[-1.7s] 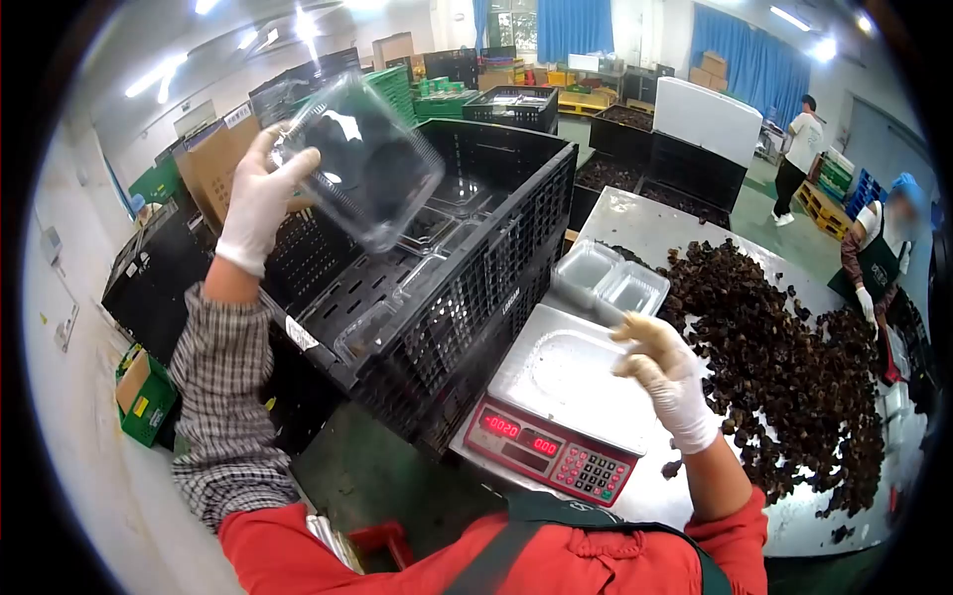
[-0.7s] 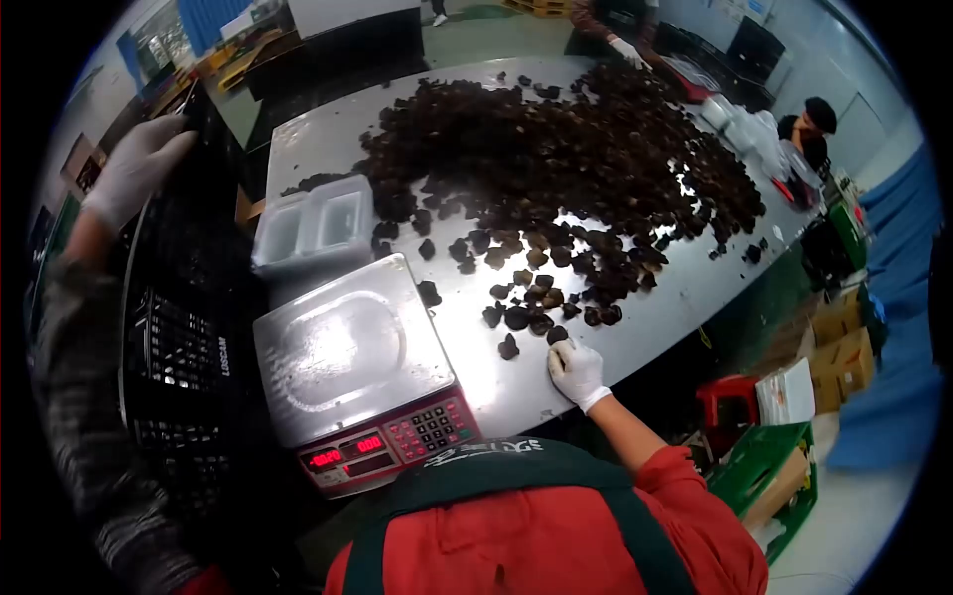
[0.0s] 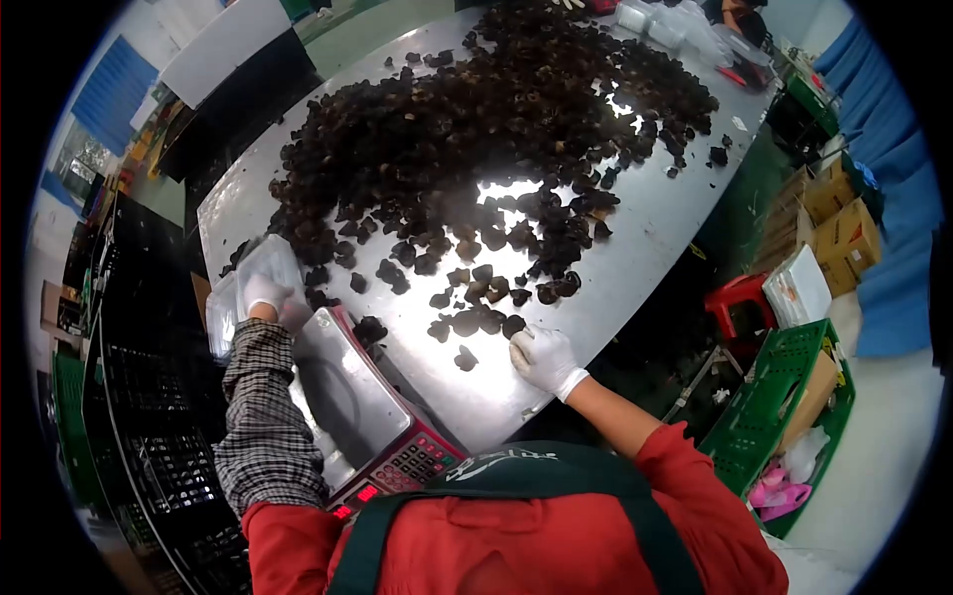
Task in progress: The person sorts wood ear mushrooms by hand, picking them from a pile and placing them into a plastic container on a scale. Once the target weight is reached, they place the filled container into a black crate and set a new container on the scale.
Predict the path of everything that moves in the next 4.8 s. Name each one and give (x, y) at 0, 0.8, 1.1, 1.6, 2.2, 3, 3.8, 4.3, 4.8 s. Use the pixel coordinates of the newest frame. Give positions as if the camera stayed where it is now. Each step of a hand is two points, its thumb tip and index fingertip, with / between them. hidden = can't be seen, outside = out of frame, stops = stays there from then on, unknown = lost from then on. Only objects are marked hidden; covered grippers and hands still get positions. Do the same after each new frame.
clear plastic clamshell container: (253, 290) (314, 418) stops
handful of wood ear mushrooms: (476, 305) (458, 317) (471, 336) (499, 327) (500, 329) (513, 337) (294, 404) (325, 414) (325, 414)
left hand: (289, 293)/(271, 288) (475, 424)/(423, 388) (517, 382)/(443, 345) (491, 319)/(436, 289) (524, 373)/(460, 329) (520, 348)/(514, 319) (301, 389)/(295, 388) (472, 301)/(457, 279) (546, 268)/(530, 255)
right hand: (516, 346)/(522, 349) (469, 312)/(462, 280) (514, 364)/(496, 357) (463, 272)/(456, 264) (606, 290)/(592, 268) (550, 333)/(537, 313) (565, 210)/(565, 210) (611, 220)/(609, 225) (739, 237)/(739, 234)

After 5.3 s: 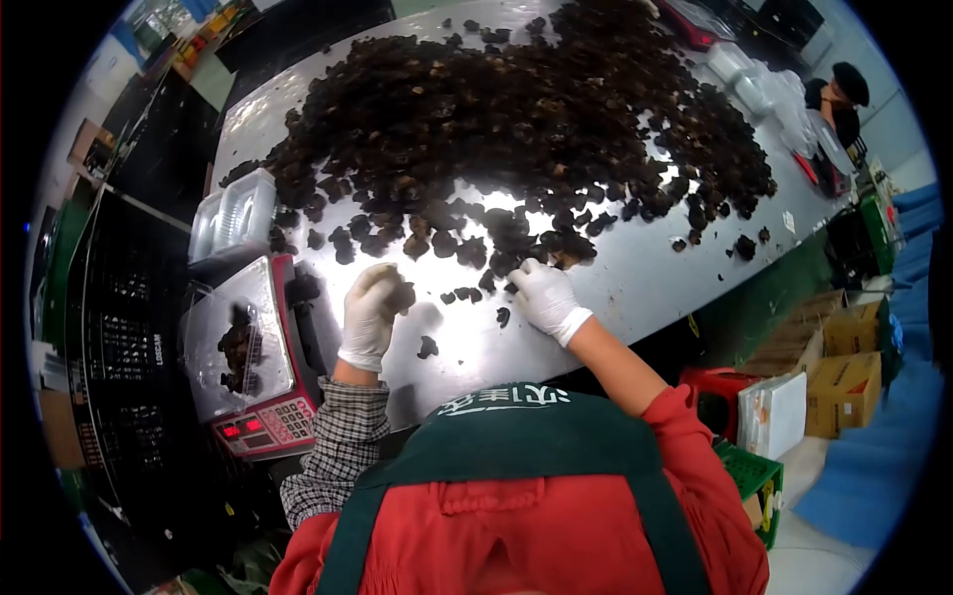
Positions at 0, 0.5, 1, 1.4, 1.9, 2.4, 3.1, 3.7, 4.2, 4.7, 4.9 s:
handful of wood ear mushrooms: hidden hidden (517, 241) (530, 246) (481, 213) (432, 235) (201, 359) hidden hidden hidden hidden
handful of wood ear mushrooms: hidden hidden (572, 241) (559, 241) (574, 214) (533, 215) (209, 340) hidden hidden hidden hidden
left hand: (388, 281)/(394, 265) (454, 300)/(451, 289) (510, 254)/(502, 226) (527, 260)/(534, 229) (476, 178)/(472, 165) (415, 219)/(433, 202) (208, 355)/(191, 342) (344, 357)/(333, 330) (420, 322)/(424, 315) (502, 244)/(488, 202) (493, 246)/(487, 228)
right hand: (519, 290)/(515, 281) (581, 308)/(585, 304) (579, 255)/(588, 232) (556, 266)/(552, 217) (575, 199)/(573, 189) (548, 181)/(517, 185) (199, 337)/(205, 329) (496, 317)/(491, 302) (569, 252)/(562, 250) (539, 260)/(529, 241) (560, 232)/(554, 224)

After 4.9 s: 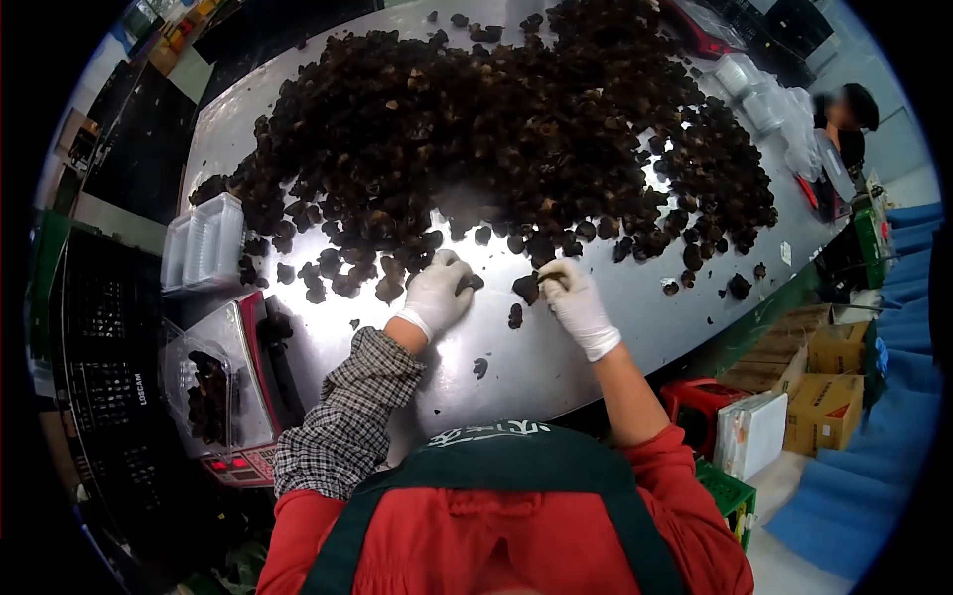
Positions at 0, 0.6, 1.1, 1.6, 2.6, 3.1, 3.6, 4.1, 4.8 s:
handful of wood ear mushrooms: (469, 283) (411, 288) (414, 336) (395, 391) (180, 425) hidden hidden hidden hidden
left hand: (472, 294)/(465, 272) (393, 274)/(401, 265) (391, 326)/(404, 317) (381, 383)/(393, 375) (192, 440)/(171, 419) (165, 458)/(160, 453) (199, 455)/(187, 447) (165, 461)/(162, 461) (201, 460)/(189, 455)
right hand: (544, 282)/(539, 272) (557, 302)/(558, 276) (525, 298)/(522, 286) (516, 326)/(514, 319) (171, 393)/(165, 364) (199, 395)/(194, 378) (178, 413)/(176, 400) (214, 312)/(222, 308) (232, 344)/(230, 330)

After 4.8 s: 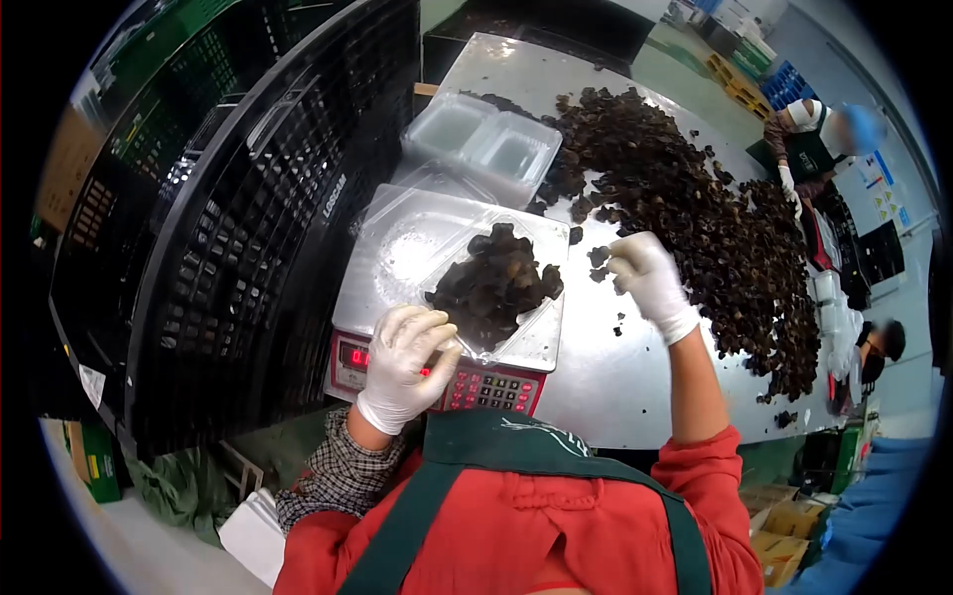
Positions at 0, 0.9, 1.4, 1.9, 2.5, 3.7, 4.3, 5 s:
clear plastic clamshell container: (462, 271) (462, 271) (496, 284) (496, 279) (223, 248) hidden hidden hidden
clear plastic clamshell container: hidden hidden (484, 144) (484, 144) (484, 144) (484, 144) (504, 143) (461, 276)
left hand: (454, 347)/(451, 331) (347, 272)/(371, 266) (487, 360)/(505, 336) (443, 348)/(430, 317) (186, 544)/(56, 353) (591, 133)/(572, 125) (561, 156)/(544, 139) (640, 375)/(637, 334)
right hand: (607, 266)/(609, 254) (553, 241)/(548, 231) (565, 271)/(555, 269) (566, 307)/(566, 305) (518, 406)/(516, 354) (636, 412)/(659, 395) (639, 412)/(654, 397) (654, 402)/(676, 376)

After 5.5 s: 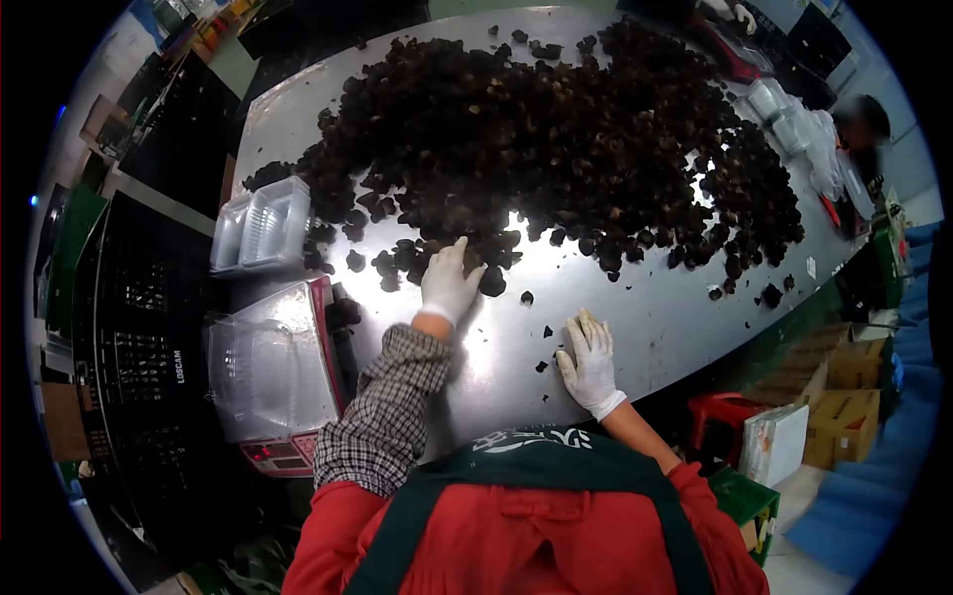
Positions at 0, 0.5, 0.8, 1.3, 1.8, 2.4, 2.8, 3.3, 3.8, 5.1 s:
small bunch of mushroom scraps: hidden (483, 336) (495, 337) (491, 337) (515, 341) (543, 346) (562, 349) stops
left hand: (475, 268)/(464, 241) (482, 342)/(478, 320) (465, 278)/(467, 259) (371, 259)/(353, 246) (385, 267)/(374, 243) (449, 303)/(436, 273) (412, 271)/(405, 252) (364, 170)/(358, 157) (360, 227)/(364, 220) (520, 308)/(518, 304)
right hand: (561, 354)/(572, 319) (525, 307)/(523, 285) (547, 285)/(550, 266) (497, 322)/(491, 298) (458, 322)/(447, 297) (467, 332)/(454, 303) (564, 355)/(567, 325) (596, 337)/(607, 313) (597, 338)/(608, 313) (618, 335)/(634, 316)

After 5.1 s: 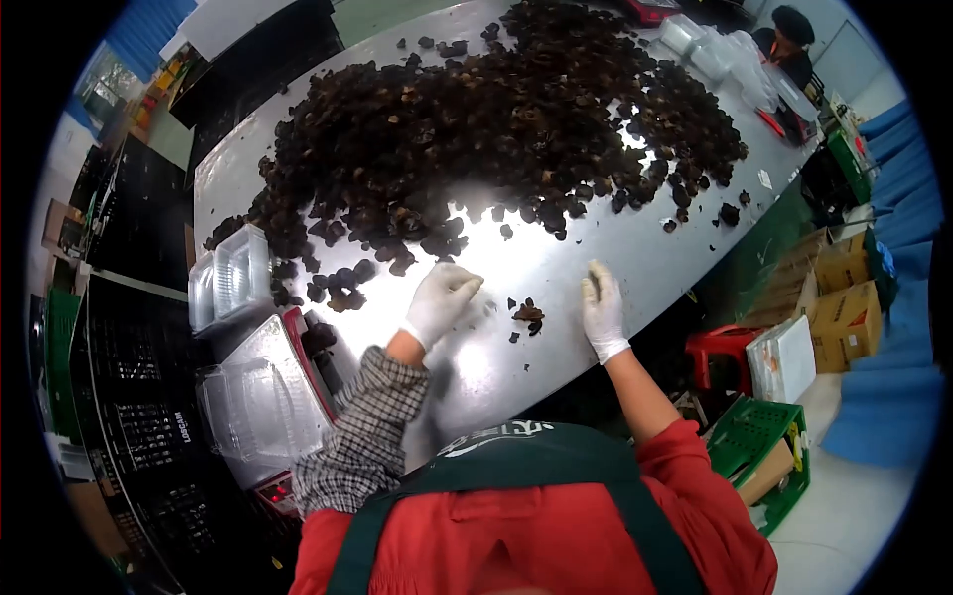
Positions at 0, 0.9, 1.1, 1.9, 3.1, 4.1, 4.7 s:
left hand: (473, 283)/(471, 282) (433, 378)/(416, 353) (433, 378)/(416, 353) (436, 367)/(418, 344) (391, 203)/(357, 200) (445, 257)/(410, 234) (409, 170)/(379, 159)
right hand: (579, 287)/(590, 266) (501, 358)/(511, 324) (634, 320)/(664, 296) (672, 286)/(695, 266) (585, 189)/(592, 154) (428, 226)/(427, 193) (461, 152)/(469, 129)

